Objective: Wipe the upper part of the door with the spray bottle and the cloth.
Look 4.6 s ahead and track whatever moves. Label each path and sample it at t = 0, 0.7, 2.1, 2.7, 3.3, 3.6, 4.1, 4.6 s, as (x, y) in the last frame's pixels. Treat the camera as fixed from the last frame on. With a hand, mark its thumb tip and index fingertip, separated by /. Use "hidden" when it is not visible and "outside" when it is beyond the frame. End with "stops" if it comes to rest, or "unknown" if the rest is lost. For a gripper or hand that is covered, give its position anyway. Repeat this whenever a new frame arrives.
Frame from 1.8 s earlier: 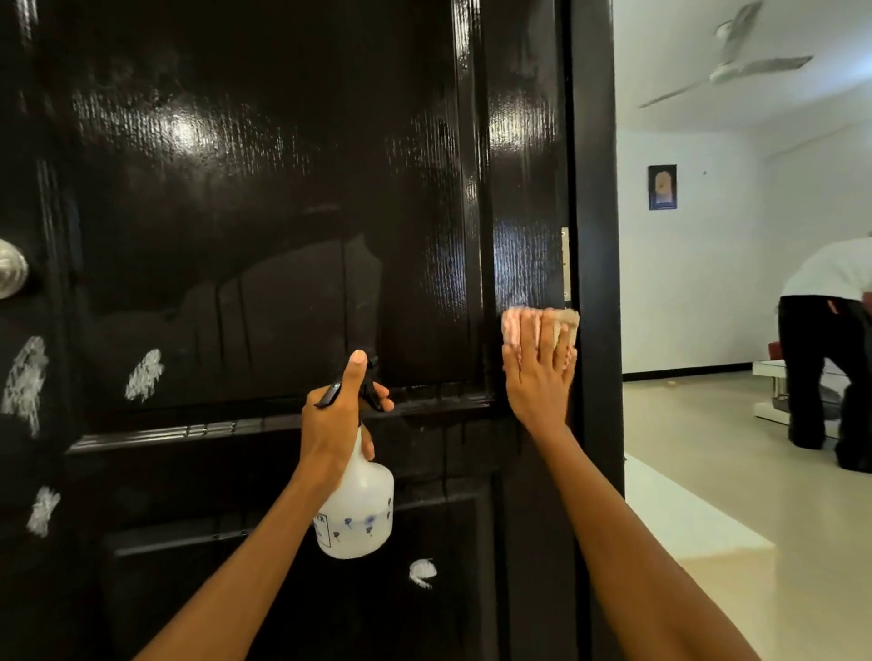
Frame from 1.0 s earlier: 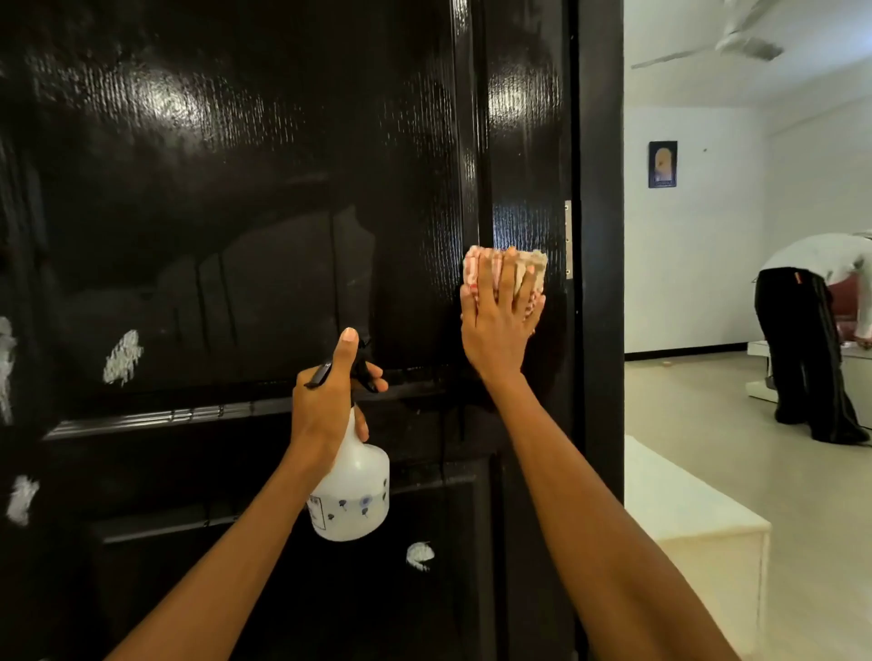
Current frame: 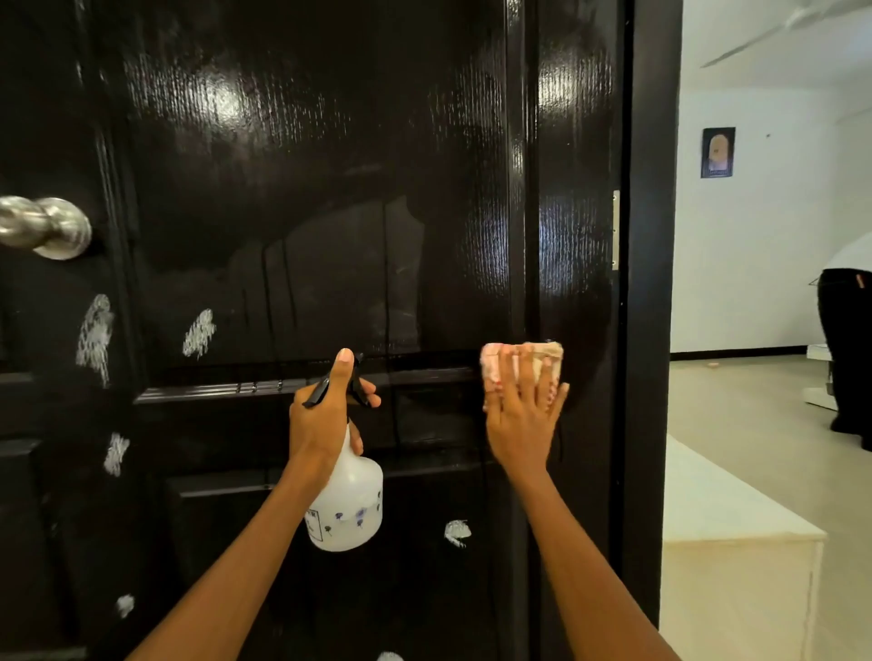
white spray bottle with black trigger: (345, 477) (328, 500) (207, 527) (224, 453) (192, 424) (167, 447) (162, 419) (88, 431)
pink and white checked cloth: (522, 368) (450, 366) (320, 370) (358, 305) (339, 238) (314, 280) (269, 334) (306, 152)
left hand: (342, 352)/(371, 392) (327, 375)/(353, 422) (201, 384)/(241, 427) (220, 309)/(258, 357) (178, 270)/(227, 328) (157, 290)/(208, 345) (146, 262)/(198, 320) (80, 270)/(136, 329)
right hand: (494, 391)/(509, 354) (418, 390)/(433, 352) (306, 410)/(287, 369) (345, 349)/(325, 307) (313, 279)/(303, 236) (319, 315)/(289, 285) (275, 374)/(239, 348) (273, 188)/(267, 141)

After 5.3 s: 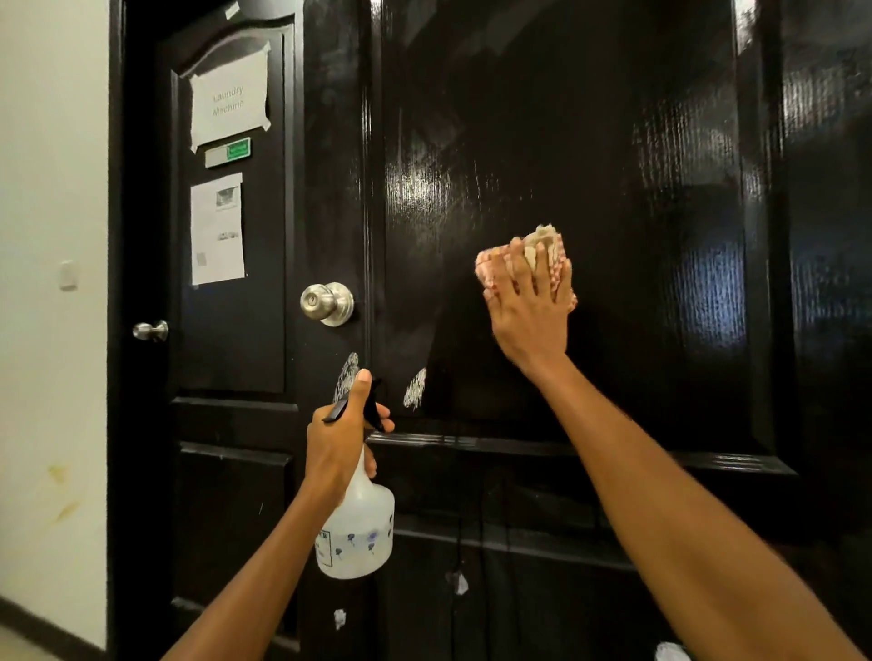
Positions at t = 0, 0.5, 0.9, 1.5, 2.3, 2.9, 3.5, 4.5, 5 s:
white spray bottle with black trigger: (354, 503) (364, 500) (355, 509) (309, 509) (285, 488) (296, 503) (303, 505) (264, 511) (263, 515)
pink and white checked cloth: (525, 267) (542, 317) (445, 394) (413, 339) (385, 275) (402, 291) (397, 413) (358, 337) (372, 389)
left hand: (365, 374)/(389, 420) (364, 374)/(388, 430) (359, 380)/(385, 429) (310, 376)/(338, 423) (288, 362)/(317, 405) (302, 374)/(330, 420) (312, 391)/(334, 431) (271, 394)/(297, 433) (272, 400)/(296, 439)
right hand: (493, 292)/(501, 250) (521, 349)/(525, 305) (440, 434)/(421, 402) (403, 380)/(384, 348) (371, 306)/(360, 274) (404, 327)/(384, 310) (392, 448)/(374, 424) (351, 366)/(329, 342) (375, 423)/(354, 397)

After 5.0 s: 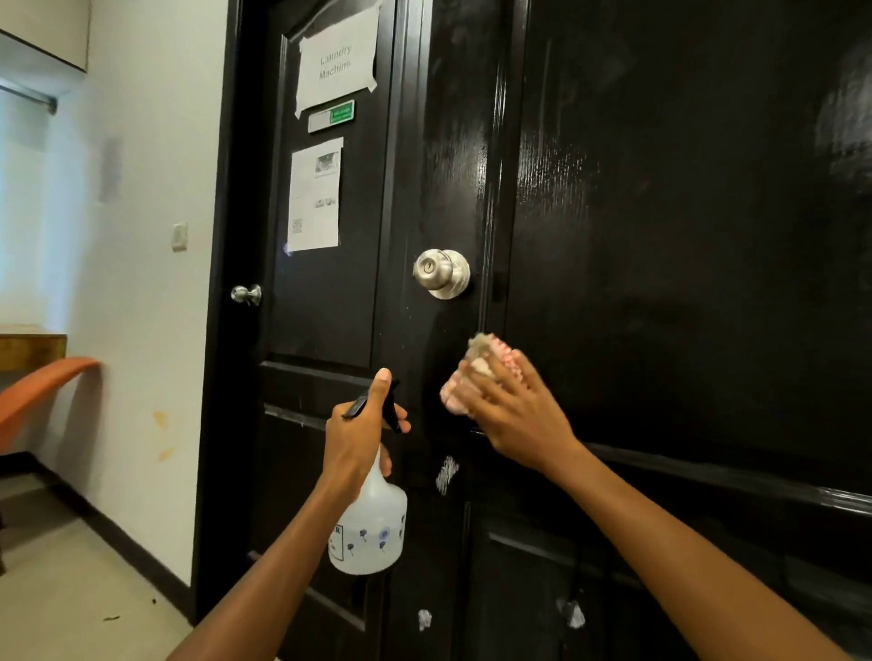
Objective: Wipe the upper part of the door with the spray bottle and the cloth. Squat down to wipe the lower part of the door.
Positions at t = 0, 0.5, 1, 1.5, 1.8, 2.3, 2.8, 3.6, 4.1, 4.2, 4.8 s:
white spray bottle with black trigger: (368, 500) (364, 490) (337, 523) (348, 525) (344, 579) (340, 597) (417, 615) (444, 634) (556, 659) (565, 654) (574, 646)
pink and white checked cloth: (482, 373) (432, 375) (426, 354) (431, 400) (434, 509) (426, 427) (579, 457) (569, 503) (619, 484) (618, 481) (816, 493)
left hand: (384, 373)/(403, 419) (371, 364)/(394, 410) (346, 391)/(370, 436) (358, 394)/(383, 438) (361, 438)/(385, 482) (352, 455)/(377, 496) (434, 472)/(454, 517) (443, 493)/(468, 536) (556, 505)/(582, 560) (557, 500)/(586, 552) (561, 493)/(587, 538)
right hand: (483, 412)/(462, 380) (427, 411)/(403, 389) (411, 393)/(399, 357) (423, 442)/(399, 407) (448, 552)/(412, 525) (419, 469)/(394, 435) (569, 495)/(562, 447) (562, 548)/(554, 503) (589, 529)/(593, 477) (594, 526)/(590, 476) (745, 506)/(774, 467)

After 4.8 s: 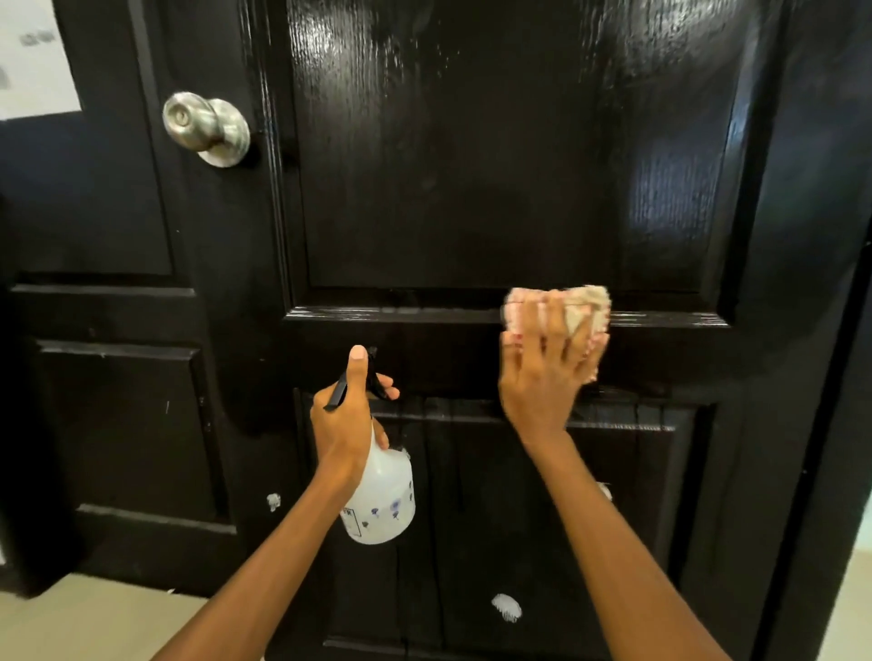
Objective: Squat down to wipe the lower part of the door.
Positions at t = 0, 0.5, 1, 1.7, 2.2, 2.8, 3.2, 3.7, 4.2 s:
white spray bottle with black trigger: (376, 472) (279, 475) (401, 477) (506, 495) (545, 507) (620, 492) (586, 531) (562, 536) (534, 550)
pink and white checked cloth: (557, 315) (328, 294) (577, 304) (588, 373) (739, 392) (772, 467) (744, 471) (715, 496) (617, 420)
left hand: (357, 350)/(390, 387) (245, 349)/(289, 386) (389, 359)/(415, 395) (495, 380)/(519, 416) (548, 389)/(567, 427) (627, 373)/(648, 418) (591, 410)/(612, 453) (570, 414)/(584, 470) (535, 431)/(550, 474)
right hand: (513, 335)/(533, 301) (309, 335)/(295, 292) (550, 334)/(556, 297) (559, 406)/(559, 368) (688, 402)/(721, 368) (737, 452)/(782, 447) (730, 449)/(767, 449) (683, 491)/(730, 473) (584, 442)/(591, 402)

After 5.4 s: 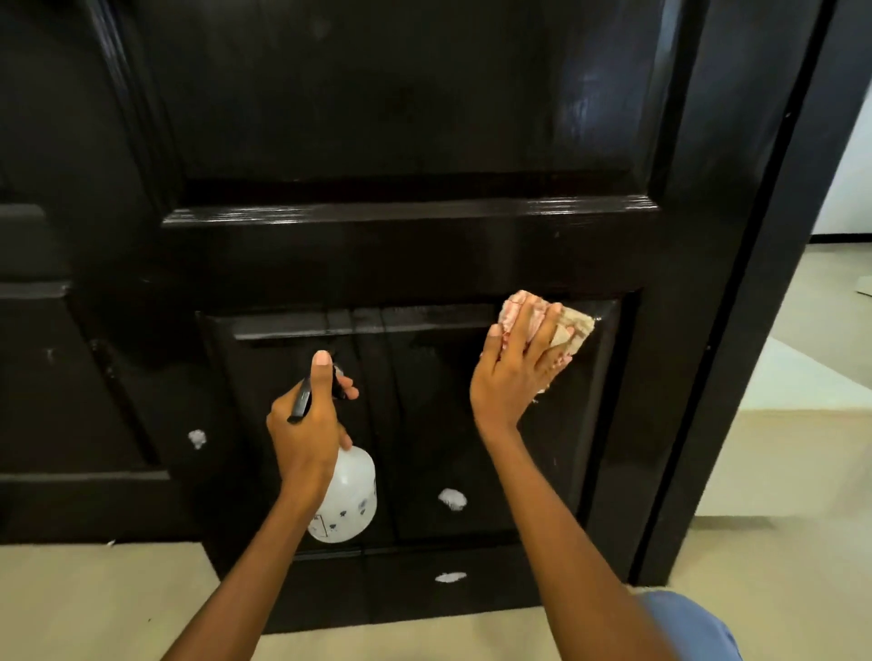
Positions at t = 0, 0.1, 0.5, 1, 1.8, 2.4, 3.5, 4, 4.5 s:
white spray bottle with black trigger: (339, 472) (316, 476) (263, 497) (223, 510) (151, 538) (111, 552) (90, 576) (80, 621) (46, 631)
pink and white checked cloth: (544, 328) (467, 325) (329, 332) (374, 330) (256, 419) (251, 416) (223, 377) (216, 441) (129, 307)
left hand: (316, 354)/(347, 387) (285, 359)/(323, 395) (220, 376)/(267, 408) (179, 393)/(232, 425) (95, 417)/(156, 439) (62, 424)/(123, 447) (44, 441)/(115, 477) (34, 486)/(101, 513) outside/(66, 516)
right hand: (497, 328)/(532, 304) (427, 339)/(451, 306) (322, 372)/(304, 329) (342, 355)/(353, 312) (280, 459)/(229, 440) (272, 456)/(220, 437) (228, 420)/(175, 395) (234, 486)/(178, 475) (105, 362)/(68, 309)

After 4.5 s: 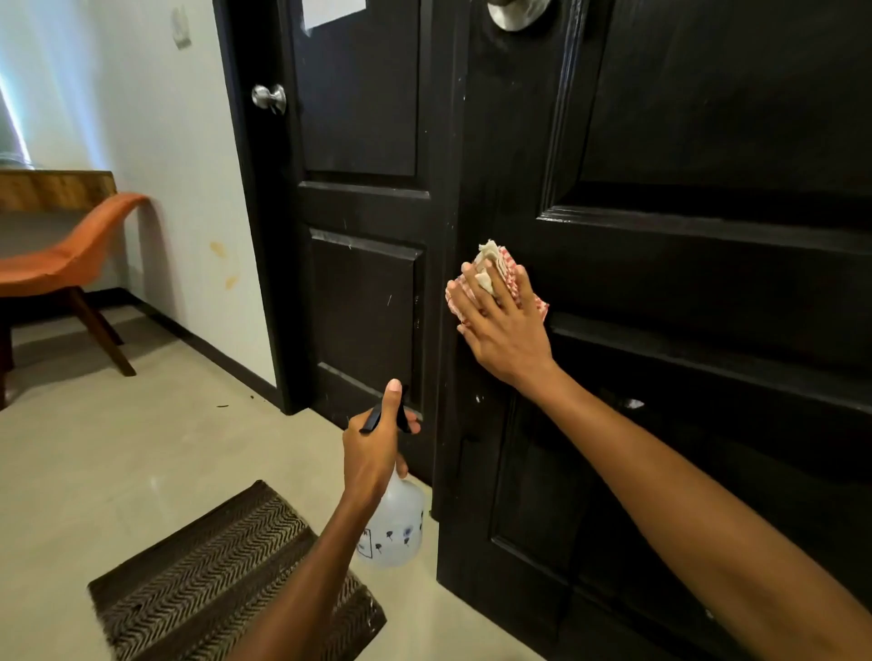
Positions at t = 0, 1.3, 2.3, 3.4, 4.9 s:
white spray bottle with black trigger: (391, 499) (398, 513) (406, 593) (382, 646) (406, 648)
pink and white checked cloth: (495, 284) (470, 407) (467, 534) (468, 572) (487, 609)
left hand: (392, 385)/(415, 424) (402, 406)/(423, 440) (400, 503)/(421, 526) (391, 541)/(406, 578) (412, 539)/(429, 571)
right hand: (464, 321)/(459, 275) (469, 450)/(438, 418) (486, 575)/(459, 547) (489, 598)/(469, 591) outside/(469, 624)

